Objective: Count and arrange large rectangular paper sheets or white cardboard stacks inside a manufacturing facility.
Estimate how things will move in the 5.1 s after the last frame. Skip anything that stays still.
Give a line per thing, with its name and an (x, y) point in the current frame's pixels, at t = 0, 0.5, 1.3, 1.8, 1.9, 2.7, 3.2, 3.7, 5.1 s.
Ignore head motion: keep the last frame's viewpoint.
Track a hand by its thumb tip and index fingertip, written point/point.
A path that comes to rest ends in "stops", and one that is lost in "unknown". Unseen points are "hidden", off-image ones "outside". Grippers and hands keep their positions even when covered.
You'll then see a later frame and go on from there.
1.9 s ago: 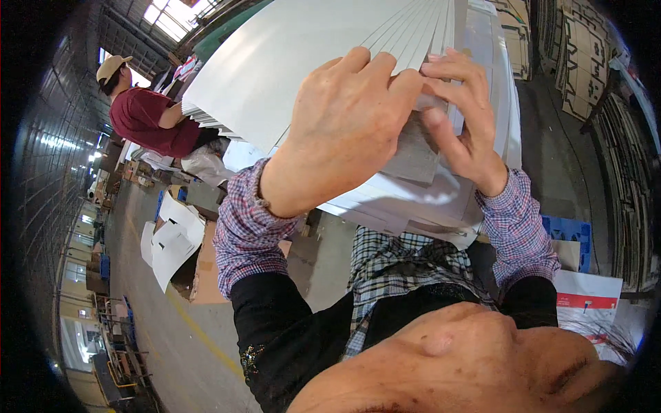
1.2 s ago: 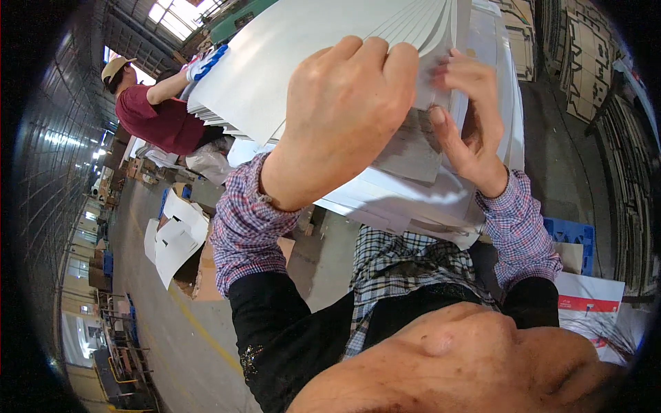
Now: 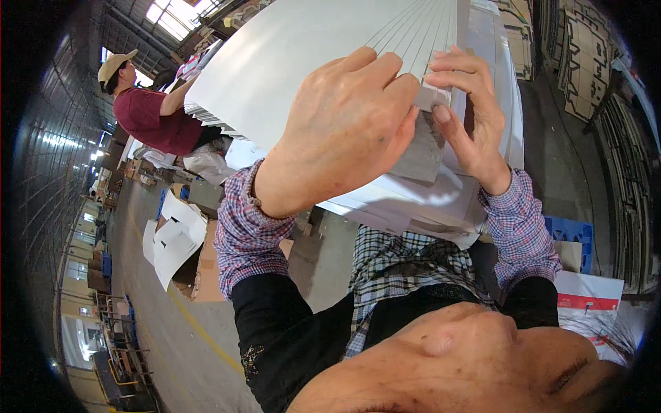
fanned white cardboard sheets: (305, 50) (304, 50) (307, 49) (307, 43) (307, 50) (315, 50) (305, 41) (309, 47) (330, 36)
left hand: (401, 112)/(407, 95) (415, 86)/(422, 76) (406, 113)/(405, 97) (403, 84)/(405, 80) (412, 86)/(420, 76) (394, 110)/(396, 101) (398, 79)/(393, 79) (403, 97)/(414, 83) (409, 211)/(415, 193)
right hand: (432, 108)/(430, 80) (423, 114)/(424, 86) (436, 108)/(435, 80) (430, 111)/(435, 77) (423, 114)/(426, 86) (417, 114)/(421, 86) (451, 94)/(452, 68) (418, 109)/(426, 81) (465, 53)/(466, 59)

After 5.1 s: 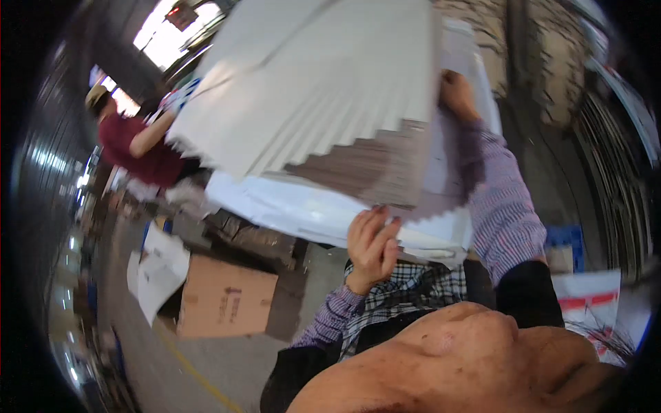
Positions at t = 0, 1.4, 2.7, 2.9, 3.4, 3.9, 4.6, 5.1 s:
left hand: (391, 241)/(396, 222) (373, 242)/(379, 219) (401, 235)/(404, 215) (400, 235)/(403, 215) (400, 224)/(401, 209) (406, 220)/(406, 205) (408, 227)/(409, 209) (404, 228)/(407, 212)
right hand: (437, 77)/(437, 83) (428, 83)/(430, 83) (452, 89)/(448, 84) (451, 84)/(448, 82) (450, 74)/(452, 68) (456, 78)/(456, 70) (459, 96)/(456, 71) (462, 92)/(459, 81)

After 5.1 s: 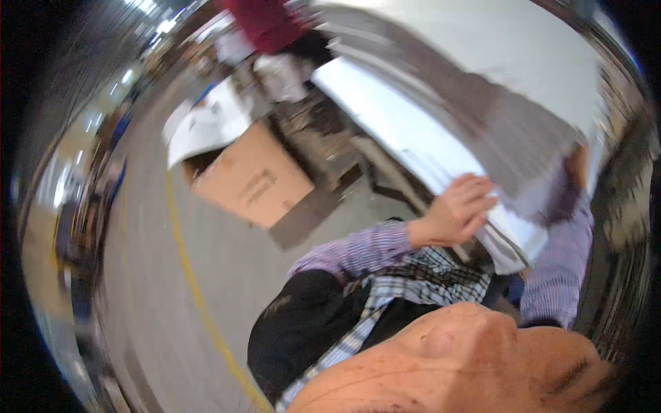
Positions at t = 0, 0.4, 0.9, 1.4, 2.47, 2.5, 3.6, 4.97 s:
fanned white cardboard sheets: (506, 46) (506, 46) (492, 30) (487, 22) (468, 26) (467, 26) (464, 26) (461, 23)
left hand: (483, 213)/(493, 202) (525, 146)/(561, 140) (545, 115)/(557, 108) (564, 106)/(577, 107) (522, 115)/(537, 103) (523, 114)/(537, 103) (544, 116)/(557, 111) (549, 113)/(562, 109)
right hand: (572, 147)/(576, 137) (563, 137)/(562, 127) (559, 132)/(558, 126) (558, 134)/(557, 127) (563, 131)/(561, 116) (560, 132)/(559, 116) (541, 132)/(549, 118) (537, 130)/(549, 114)

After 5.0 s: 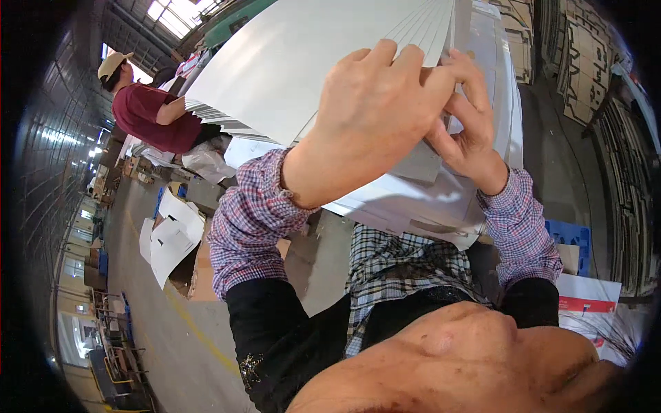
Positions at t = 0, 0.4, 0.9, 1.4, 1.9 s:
fanned white cardboard sheets: (305, 52) (308, 54) (309, 46) (310, 55) (319, 47)
left hand: (413, 96)/(422, 86) (405, 112)/(400, 102) (405, 86)/(403, 84) (415, 99)/(428, 85) (414, 105)/(407, 100)
right hand: (416, 116)/(421, 91) (436, 112)/(432, 87) (432, 113)/(440, 82) (419, 119)/(428, 90) (457, 104)/(457, 76)

